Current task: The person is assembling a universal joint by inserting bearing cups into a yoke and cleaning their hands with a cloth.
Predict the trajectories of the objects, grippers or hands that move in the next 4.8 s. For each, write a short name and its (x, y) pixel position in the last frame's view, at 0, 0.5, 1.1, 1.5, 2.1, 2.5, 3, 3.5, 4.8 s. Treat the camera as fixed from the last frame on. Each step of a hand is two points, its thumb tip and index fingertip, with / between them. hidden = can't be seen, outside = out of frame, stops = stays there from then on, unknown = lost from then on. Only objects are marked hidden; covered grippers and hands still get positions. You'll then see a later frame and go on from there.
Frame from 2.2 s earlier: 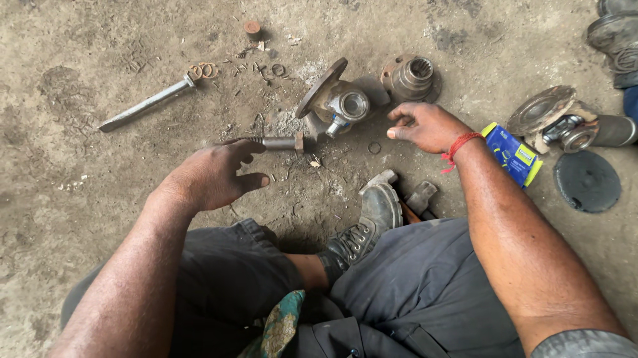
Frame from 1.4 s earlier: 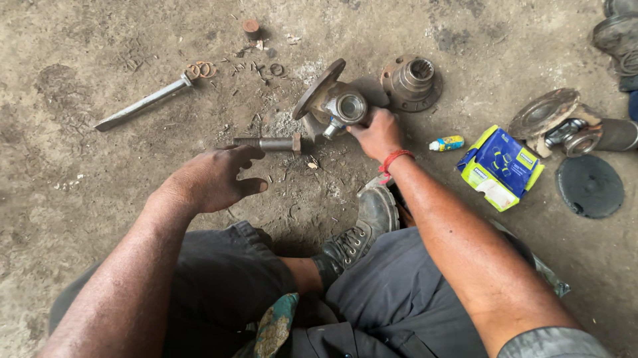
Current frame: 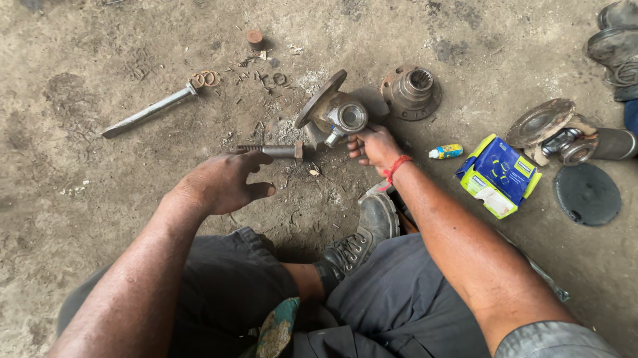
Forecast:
left hand: (274, 191)/(265, 161) (273, 192)/(271, 159) (275, 190)/(269, 159) (276, 190)/(268, 160) (276, 191)/(271, 161) (277, 191)/(270, 161) (280, 191)/(274, 162) (337, 132)/(346, 102) (350, 120)/(341, 97)
right hand: (354, 129)/(351, 139) (392, 105)/(390, 106) (367, 128)/(371, 114) (360, 131)/(360, 117) (365, 123)/(367, 117) (364, 122)/(365, 118) (363, 123)/(365, 120) (363, 123)/(370, 116) (355, 126)/(359, 111)

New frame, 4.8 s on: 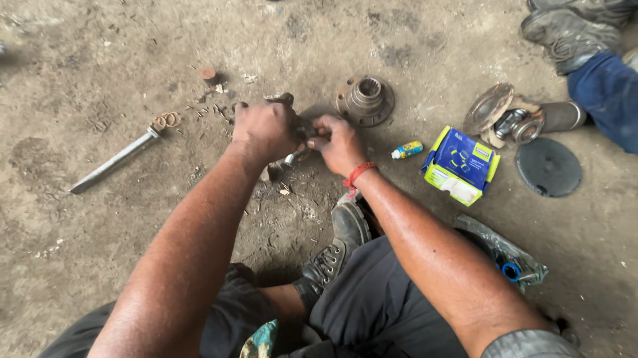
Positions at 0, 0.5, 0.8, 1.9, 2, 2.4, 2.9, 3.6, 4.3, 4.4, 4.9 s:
flanged universal joint yoke: (294, 121) (273, 126) (296, 120) (284, 122) (286, 122) (292, 122) (289, 124) stops
left hand: (300, 138)/(289, 119) (279, 148)/(279, 121) (301, 146)/(299, 123) (299, 144)/(257, 98) (302, 143)/(253, 99) (309, 145)/(268, 113) (305, 147)/(265, 117) stops
right hand: (310, 142)/(312, 128) (286, 145)/(289, 124) (311, 139)/(309, 121) (308, 138)/(306, 116) (309, 137)/(308, 115) (313, 136)/(312, 118) stops

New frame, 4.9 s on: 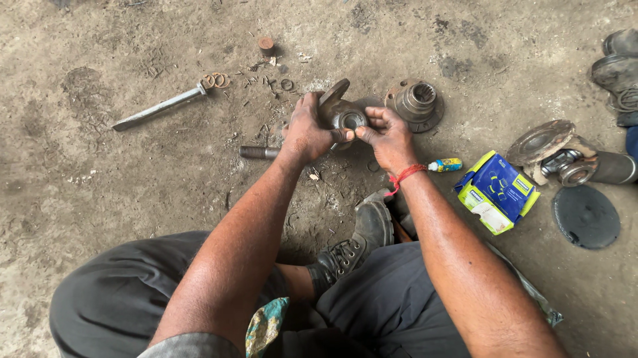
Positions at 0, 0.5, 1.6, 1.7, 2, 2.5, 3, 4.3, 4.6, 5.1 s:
left hand: (352, 139)/(321, 95) (353, 139)/(320, 98) (340, 128)/(320, 95) (348, 133)/(320, 94) stops

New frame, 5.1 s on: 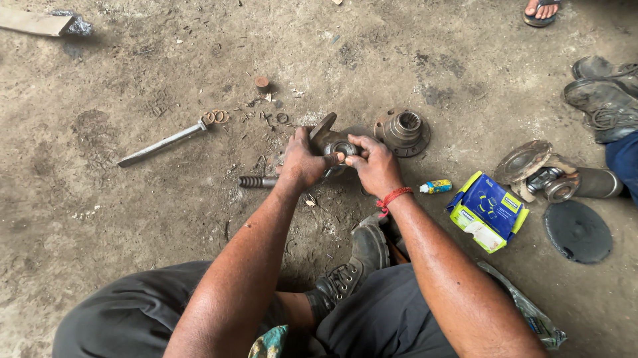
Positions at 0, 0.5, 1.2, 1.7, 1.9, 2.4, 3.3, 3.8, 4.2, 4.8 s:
right hand: (348, 161)/(350, 138) (349, 161)/(350, 138) (346, 159)/(347, 136) (346, 160)/(347, 137) (345, 159)/(346, 136) (365, 126)/(372, 104) (356, 162)/(359, 136) (354, 163)/(359, 139) (352, 162)/(356, 140) (356, 166)/(357, 141)

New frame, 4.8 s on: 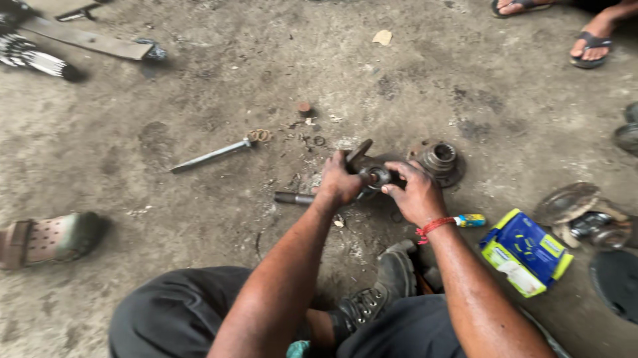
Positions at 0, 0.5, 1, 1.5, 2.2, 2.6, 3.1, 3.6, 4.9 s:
left hand: (374, 180)/(346, 154) (374, 167)/(348, 157) (377, 176)/(350, 158) (369, 177)/(343, 154) (376, 176)/(347, 157) stops
right hand: (384, 190)/(387, 166) (382, 185)/(383, 180) (384, 187)/(387, 168) (378, 186)/(384, 165) (382, 186)/(384, 165) (388, 182)/(391, 163) (399, 181)/(403, 171) (398, 187)/(392, 167) (382, 180)/(384, 163)

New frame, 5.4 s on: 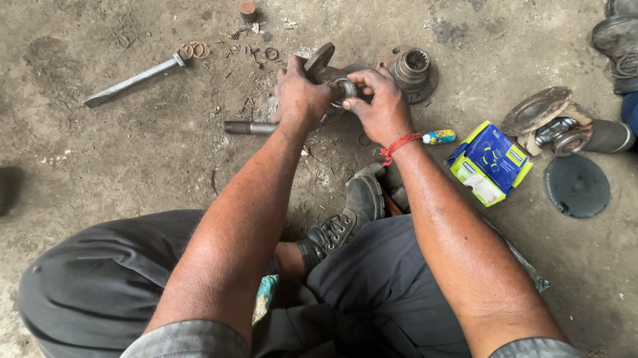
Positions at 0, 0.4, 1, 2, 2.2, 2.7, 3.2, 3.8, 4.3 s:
silver snap ring: (344, 92) (345, 89) (345, 89) (343, 91) (342, 90) (346, 92) (344, 91) (370, 81) (356, 87)
left hand: (340, 92)/(306, 67) (344, 94)/(304, 68) (338, 93)/(308, 68) (339, 75)/(307, 67) (323, 70)/(304, 67) (323, 85)/(304, 66) (317, 89)/(305, 66) (328, 102)/(304, 61) (333, 99)/(306, 60)
right hand: (346, 104)/(351, 78) (348, 101)/(352, 78) (346, 102)/(352, 77) (346, 102)/(351, 77) (348, 101)/(350, 77) (346, 104)/(348, 77) (347, 111)/(351, 98) (378, 71)/(385, 68) (366, 75)/(371, 72)

